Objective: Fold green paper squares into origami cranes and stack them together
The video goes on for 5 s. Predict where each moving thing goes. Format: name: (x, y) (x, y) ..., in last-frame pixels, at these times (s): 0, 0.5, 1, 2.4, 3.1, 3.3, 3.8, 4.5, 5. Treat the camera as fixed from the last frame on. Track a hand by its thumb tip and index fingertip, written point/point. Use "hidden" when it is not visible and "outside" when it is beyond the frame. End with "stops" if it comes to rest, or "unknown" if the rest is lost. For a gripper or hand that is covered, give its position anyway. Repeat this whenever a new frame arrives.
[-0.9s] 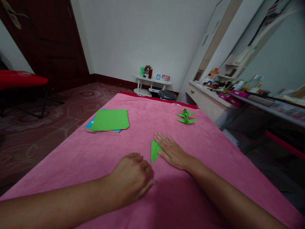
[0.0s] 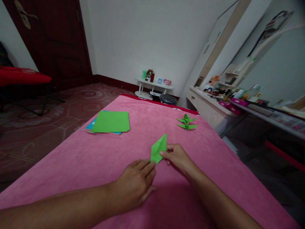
partly folded green origami paper: (159, 150) (160, 133) (157, 139) (152, 146) (154, 149) stops
left hand: (156, 185)/(159, 172) (151, 137)/(153, 146) (147, 136)/(144, 141) (138, 138)/(142, 142) (150, 154)/(153, 155) (150, 155)/(154, 155) (151, 154)/(153, 156) (152, 153)/(151, 154) (151, 152)/(150, 155)
right hand: (159, 150)/(163, 156) (160, 136)/(160, 141) (164, 139)/(163, 139) (165, 147)/(157, 148) (160, 154)/(156, 152) (160, 157)/(156, 154) (159, 154)/(157, 155) stops

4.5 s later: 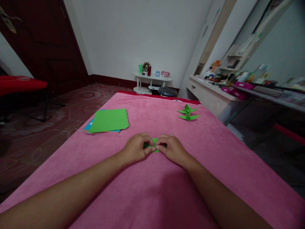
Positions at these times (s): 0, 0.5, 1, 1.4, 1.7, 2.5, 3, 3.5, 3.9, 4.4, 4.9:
partly folded green origami paper: (155, 144) (155, 145) (154, 153) (154, 153) (154, 154) (154, 153) (154, 153) (154, 140) (156, 138) (157, 141) (157, 141)
left hand: (153, 148)/(153, 148) (152, 147)/(152, 150) (151, 159)/(151, 161) (149, 157)/(149, 160) (149, 155)/(148, 158) (150, 155)/(147, 157) (151, 157)/(150, 146) (156, 145)/(154, 145) (159, 144)/(157, 144) (160, 147)/(158, 146) (157, 146)/(154, 139)
right hand: (157, 147)/(156, 150) (159, 148)/(157, 148) (160, 158)/(157, 161) (161, 158)/(159, 160) (162, 156)/(161, 158) (159, 155)/(160, 157) (159, 157)/(160, 149) (163, 138)/(165, 133) (159, 140)/(158, 142) (164, 139)/(164, 147) (167, 137)/(167, 147)

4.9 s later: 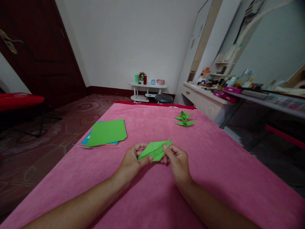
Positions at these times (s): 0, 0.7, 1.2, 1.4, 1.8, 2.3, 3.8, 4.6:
partly folded green origami paper: (155, 151) (144, 155) (149, 172) (149, 173) (153, 173) (152, 170) stops
left hand: (155, 157)/(152, 149) (142, 143)/(139, 133) (155, 163)/(164, 160) (156, 161)/(160, 156) (149, 180)/(154, 172) (148, 178)/(152, 173) (147, 172)/(148, 176) (145, 171)/(147, 176)
right hand: (164, 146)/(165, 157) (162, 149)/(152, 153) (170, 165)/(166, 167) (165, 175)/(157, 175) (160, 178)/(153, 175) (158, 177)/(155, 174) (157, 171)/(156, 173) (157, 171)/(157, 173)

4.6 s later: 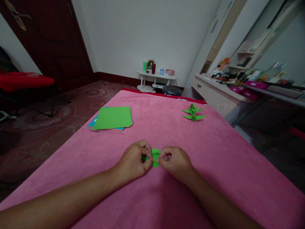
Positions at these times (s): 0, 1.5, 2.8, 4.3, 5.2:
partly folded green origami paper: (156, 157) (161, 143) (163, 145) (160, 149) (159, 149)
left hand: (150, 159)/(151, 164) (158, 147)/(156, 139) (165, 145)/(163, 143) (157, 154)/(155, 156) (157, 154)/(156, 155)
right hand: (162, 160)/(161, 162) (163, 150)/(169, 152) (163, 150)/(165, 146) (164, 158)/(161, 155) (164, 154)/(163, 158)

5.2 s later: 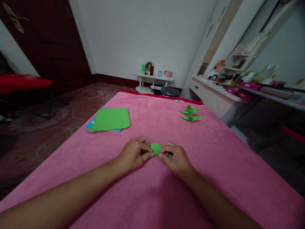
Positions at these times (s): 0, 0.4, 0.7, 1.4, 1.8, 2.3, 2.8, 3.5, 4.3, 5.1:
left hand: (154, 154)/(153, 156) (152, 156)/(152, 158) (151, 154)/(150, 157) (151, 156)/(146, 161) (151, 158)/(152, 158) (151, 153)/(151, 157) (151, 153)/(151, 155) (151, 153)/(151, 156) (150, 152)/(150, 151) (148, 153)/(149, 145)
right hand: (161, 155)/(160, 158) (162, 157)/(161, 160) (162, 155)/(162, 158) (162, 159)/(162, 160) (162, 159)/(159, 157) (163, 155)/(161, 158) (162, 155)/(161, 157) (161, 155)/(161, 157) (160, 154)/(161, 156) (165, 157)/(163, 153)

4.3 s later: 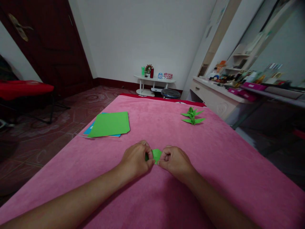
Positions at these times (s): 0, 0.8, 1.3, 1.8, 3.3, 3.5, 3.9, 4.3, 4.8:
partly folded green origami paper: (157, 156) (157, 157) (159, 144) (152, 161) (152, 157) stops
left hand: (151, 160)/(150, 158) (148, 160)/(150, 152) (156, 145)/(161, 149) unknown
right hand: (162, 161)/(163, 163) (167, 164)/(165, 160) (156, 154)/(155, 151) (171, 159)/(168, 159) (157, 162)/(155, 164) (158, 161)/(157, 164) (160, 160)/(159, 163) stops

